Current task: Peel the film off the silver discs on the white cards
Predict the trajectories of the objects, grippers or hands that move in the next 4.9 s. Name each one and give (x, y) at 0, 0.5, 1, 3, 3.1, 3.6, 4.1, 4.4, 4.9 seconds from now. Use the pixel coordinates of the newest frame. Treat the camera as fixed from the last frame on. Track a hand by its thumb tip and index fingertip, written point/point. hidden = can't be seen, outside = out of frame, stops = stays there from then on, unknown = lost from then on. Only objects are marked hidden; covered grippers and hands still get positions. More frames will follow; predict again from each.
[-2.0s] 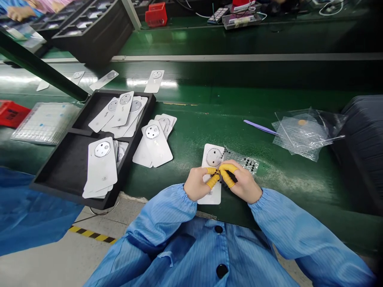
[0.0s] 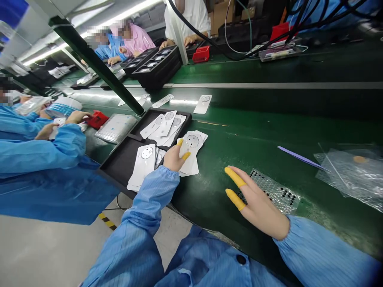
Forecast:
white card with silver disc: (203, 104) (203, 104) (203, 104) (226, 96) (232, 101) (304, 197) (299, 198) (284, 190) (294, 189)
clear sheet with black dots: (271, 194) (271, 194) (271, 198) (263, 207) stops
left hand: (188, 153)/(184, 141) (187, 165)/(185, 154) (254, 195)/(247, 189) (233, 97)/(228, 98) (235, 110)/(231, 108) (267, 216)/(262, 194) (260, 221)/(262, 210) (256, 219)/(249, 198) (260, 223)/(252, 196)
right hand: (231, 192)/(226, 172) (277, 192)/(279, 182) (272, 187)/(273, 177) (261, 197)/(258, 193) (265, 196)/(262, 192) (276, 196)/(276, 193) (279, 206)/(274, 192) (261, 209)/(264, 183) (267, 207)/(276, 185)

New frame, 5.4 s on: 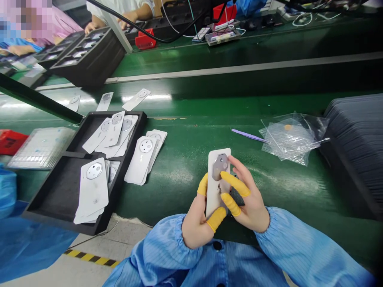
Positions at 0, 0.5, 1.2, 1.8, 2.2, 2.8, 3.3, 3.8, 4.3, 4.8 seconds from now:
white card with silver disc: (218, 183) (216, 186) (215, 186) (218, 192) (218, 193) (217, 192) (221, 195) (220, 193) (221, 193) (221, 197)
left hand: (225, 208)/(212, 174) (223, 195)/(215, 167) (221, 198)/(212, 166) (211, 183)/(214, 165) (209, 179)/(214, 165) (214, 182)/(213, 168) (218, 184)/(218, 175) (217, 184)/(218, 173) (217, 186)/(219, 175) (218, 190)/(223, 180)
right hand: (225, 194)/(221, 173) (224, 193)/(219, 174) (218, 201)/(216, 172) (227, 196)/(224, 176) (228, 195)/(224, 173) (220, 199)/(217, 175) (235, 179)/(241, 157) (233, 182)/(233, 166) (237, 179)/(236, 163) (236, 176)/(233, 169)

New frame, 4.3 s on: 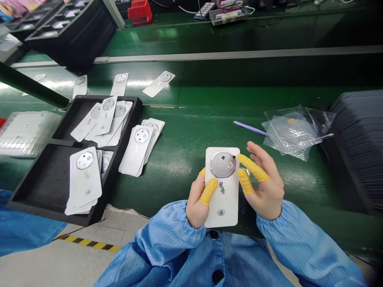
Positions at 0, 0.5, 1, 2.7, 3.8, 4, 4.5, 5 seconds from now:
white card with silver disc: (222, 187) (221, 191) (226, 191) (222, 192) (213, 196) (212, 199) (214, 195) (213, 192)
left hand: (218, 179)/(220, 168) (219, 184)/(223, 173) (223, 191)/(227, 175) (217, 190)/(222, 174) (222, 189)/(219, 185) (224, 192)/(222, 190) (218, 190)/(221, 189) (220, 183)/(220, 184)
right hand: (239, 173)/(240, 156) (237, 169)/(236, 162) (235, 183)/(230, 179) unknown

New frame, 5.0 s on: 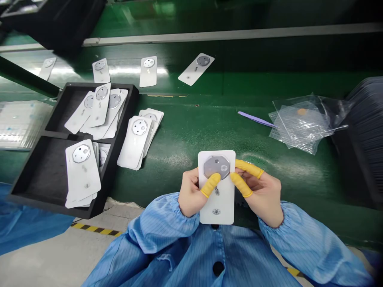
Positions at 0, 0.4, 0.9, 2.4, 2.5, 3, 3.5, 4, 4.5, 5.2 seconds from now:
white card with silver disc: (217, 187) (174, 177) (207, 197) (208, 196) (208, 196) (208, 196) (170, 177) (196, 187) (200, 182) (204, 192)
clear sheet with black dots: hidden (228, 179) (228, 167) (221, 175) (223, 176) (226, 174) (225, 163) stops
left hand: (225, 178)/(224, 179) (178, 165)/(175, 171) (214, 184)/(211, 179) (212, 178)/(215, 173) (216, 183)/(219, 175) (213, 180)/(219, 181) (183, 169)/(174, 147) (215, 191)/(213, 169) (212, 192)/(214, 178) (213, 186)/(213, 169)
right hand: (231, 178)/(234, 167) (239, 169)/(244, 154) (221, 180)/(217, 175) (231, 168)/(226, 160) (224, 177)/(214, 174) (220, 178)/(210, 171) (225, 163)/(223, 157) (226, 185)/(215, 173) (220, 194)/(210, 172) (229, 175)/(234, 155)

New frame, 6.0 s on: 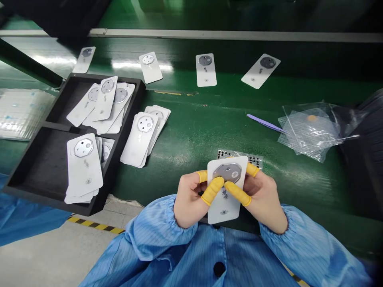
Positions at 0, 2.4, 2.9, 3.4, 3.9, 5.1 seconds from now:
white card with silver disc: (226, 191) (136, 138) stops
white card with silver disc: (261, 71) (289, 68) (244, 75) (190, 171) (219, 186) (220, 179)
clear sheet with black dots: (242, 164) (242, 164) (242, 164) (240, 172) (237, 172) (240, 160)
left hand: (224, 180)/(231, 177) (173, 166)/(176, 149) (201, 149)/(184, 125) (192, 162)/(195, 156) (226, 177)/(229, 169) (218, 188)/(216, 163)
right hand: (228, 186)/(229, 164) (283, 60)/(288, 60) (239, 71)/(241, 73) (247, 160)/(244, 156) (238, 173)/(233, 166) (234, 187)/(222, 178)

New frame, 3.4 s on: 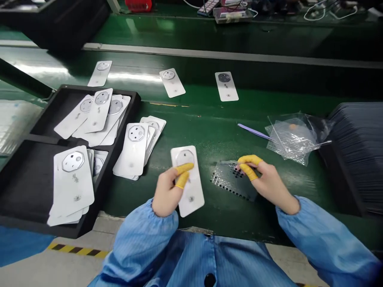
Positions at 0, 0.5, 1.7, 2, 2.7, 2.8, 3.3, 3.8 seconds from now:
white card with silver disc: (187, 180) (216, 194) (217, 187) (217, 186) (220, 186) (216, 185) (223, 192) (222, 196)
clear sheet with black dots: (235, 179) (232, 179) (235, 168) stops
left hand: (189, 171)/(191, 165) (222, 184)/(224, 177) (216, 197)/(213, 171) (218, 196)/(214, 168) (220, 201)/(220, 179) (217, 198)/(217, 175) (223, 209)/(220, 189) (227, 209)/(216, 184)
right hand: (240, 167)/(237, 164) (233, 180)/(228, 173) (230, 195)/(220, 186) (231, 195)/(220, 185) (229, 198)/(224, 191) (226, 201)/(221, 189) unknown

